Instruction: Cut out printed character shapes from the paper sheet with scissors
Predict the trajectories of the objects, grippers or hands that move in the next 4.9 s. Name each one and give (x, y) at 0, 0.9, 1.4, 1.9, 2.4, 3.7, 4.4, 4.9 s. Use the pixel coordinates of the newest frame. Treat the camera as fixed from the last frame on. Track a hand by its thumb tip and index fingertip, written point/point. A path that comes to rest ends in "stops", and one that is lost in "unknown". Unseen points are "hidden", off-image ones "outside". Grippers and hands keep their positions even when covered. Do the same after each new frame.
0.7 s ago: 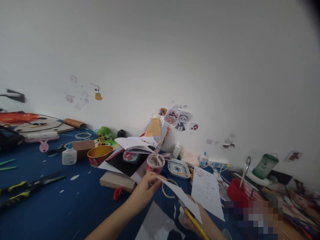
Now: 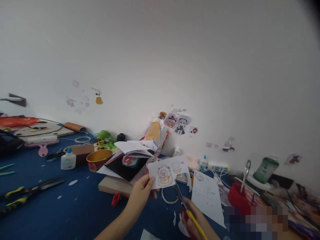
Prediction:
yellow and red scissors: (187, 211) (187, 206) (188, 205) (191, 203) (194, 202) (198, 202) (191, 209) (190, 208)
square paper piece with orange character: (163, 175) (166, 177) (170, 184) (170, 187) (170, 192) (166, 232) stops
small paper piece with pale printed figures: (179, 167) (182, 169) (187, 174) (185, 177) hidden (176, 195) stops
left hand: (157, 177)/(156, 183) (160, 181)/(158, 187) (165, 185)/(161, 194) (166, 189)/(162, 196) (166, 191)/(162, 199) (158, 203)/(164, 200) (161, 199)/(163, 201) (159, 199)/(169, 200)
right hand: (187, 218)/(179, 198) (185, 211)/(179, 199) (186, 209)/(179, 199) unknown

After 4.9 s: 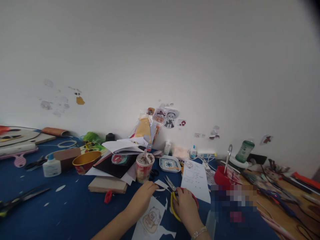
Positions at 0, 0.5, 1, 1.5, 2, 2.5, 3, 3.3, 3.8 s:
thin roll of tape: (160, 187) (164, 197) (161, 186) (162, 193) (159, 188) (159, 190) (155, 201) (158, 189) (160, 188)
left hand: (150, 190)/(160, 190) (159, 195)/(163, 196) (151, 185)/(154, 183) (161, 196)/(158, 197) (162, 200)/(160, 202) (161, 197)/(160, 197) (156, 190)/(158, 183) (166, 203)/(168, 198) (160, 196)/(166, 196)
right hand: (177, 199)/(176, 189) (164, 200)/(159, 193) (167, 194)/(165, 196) (167, 197)/(164, 197) (170, 203)/(165, 206) (169, 199)/(161, 198) (165, 205)/(164, 203) (167, 200)/(167, 197) (170, 195)/(168, 197)

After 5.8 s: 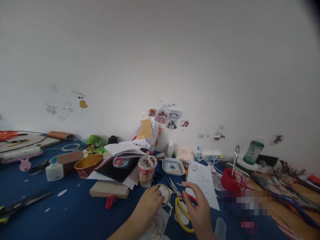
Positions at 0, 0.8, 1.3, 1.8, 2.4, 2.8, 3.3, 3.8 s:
thin roll of tape: (163, 195) (155, 193) stops
square paper piece with orange character: (158, 224) (157, 217) (168, 194) (167, 198) (172, 200) (171, 200) (165, 204) (166, 206)
left hand: (162, 206)/(166, 205) (153, 201)/(154, 210) (168, 198)/(165, 193) (167, 197)/(166, 196) (169, 201)/(168, 203) (169, 199)/(164, 211) (167, 203)/(166, 214) (166, 206)/(166, 219)
right hand: (185, 191)/(183, 183) (183, 188)/(186, 180) (176, 196)/(179, 183) (175, 200)/(177, 185) (174, 194)/(172, 194) (178, 194)/(178, 190) (170, 203)/(166, 204) (171, 206)/(166, 207)

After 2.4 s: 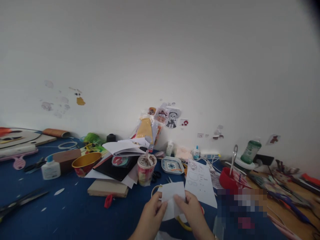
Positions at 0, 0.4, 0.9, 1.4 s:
square paper piece with orange character: (173, 199) (172, 199) (166, 203) (167, 206)
left hand: (170, 200)/(168, 202) (169, 198)/(164, 210) (167, 202)/(165, 213) (166, 205)/(166, 218)
right hand: (174, 193)/(172, 193) (178, 193)/(178, 189) (170, 202)/(166, 203) (171, 205)/(166, 206)

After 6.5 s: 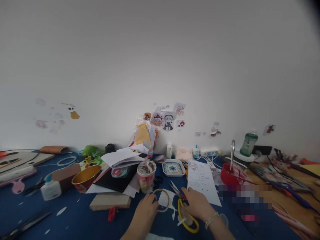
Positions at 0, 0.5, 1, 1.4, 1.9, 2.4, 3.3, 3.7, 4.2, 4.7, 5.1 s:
yellow and red scissors: (182, 199) (182, 199) (183, 181) (195, 170) (180, 185) (179, 188) (190, 172) (187, 181) (188, 178) (172, 198) (164, 207)
thin roll of tape: hidden (160, 201) (160, 200) (160, 200) (160, 200) (162, 201) (158, 202) (157, 203) (153, 210) stops
small paper piece with pale printed figures: (166, 198) (166, 198) (166, 198) (166, 198) (166, 198) (166, 198) (167, 198) (167, 198) (153, 191) (143, 181) (143, 186)
right hand: (185, 208)/(181, 190) (185, 204)/(183, 189) (189, 188)/(182, 170) (194, 176)/(195, 163) (186, 193)/(180, 180) (187, 195)/(181, 181) (192, 180)/(191, 164) (185, 185)/(183, 169) (181, 183)/(185, 169) (173, 208)/(165, 187) (167, 222)/(156, 196)

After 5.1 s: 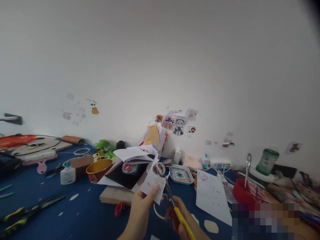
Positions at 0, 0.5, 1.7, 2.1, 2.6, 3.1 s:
small paper piece with pale printed figures: (154, 184) (155, 188) (157, 192) (158, 194) (156, 194) (153, 195)
left hand: (159, 185)/(158, 183) (161, 188)/(160, 187) (165, 191)/(164, 194) (165, 193)/(164, 193) (161, 190)/(163, 190) (161, 193)/(163, 193)
right hand: (180, 224)/(166, 197) (181, 226)/(166, 199) (180, 226)/(166, 200) (181, 225)/(167, 199) (178, 227)/(166, 202) (176, 231)/(165, 205)

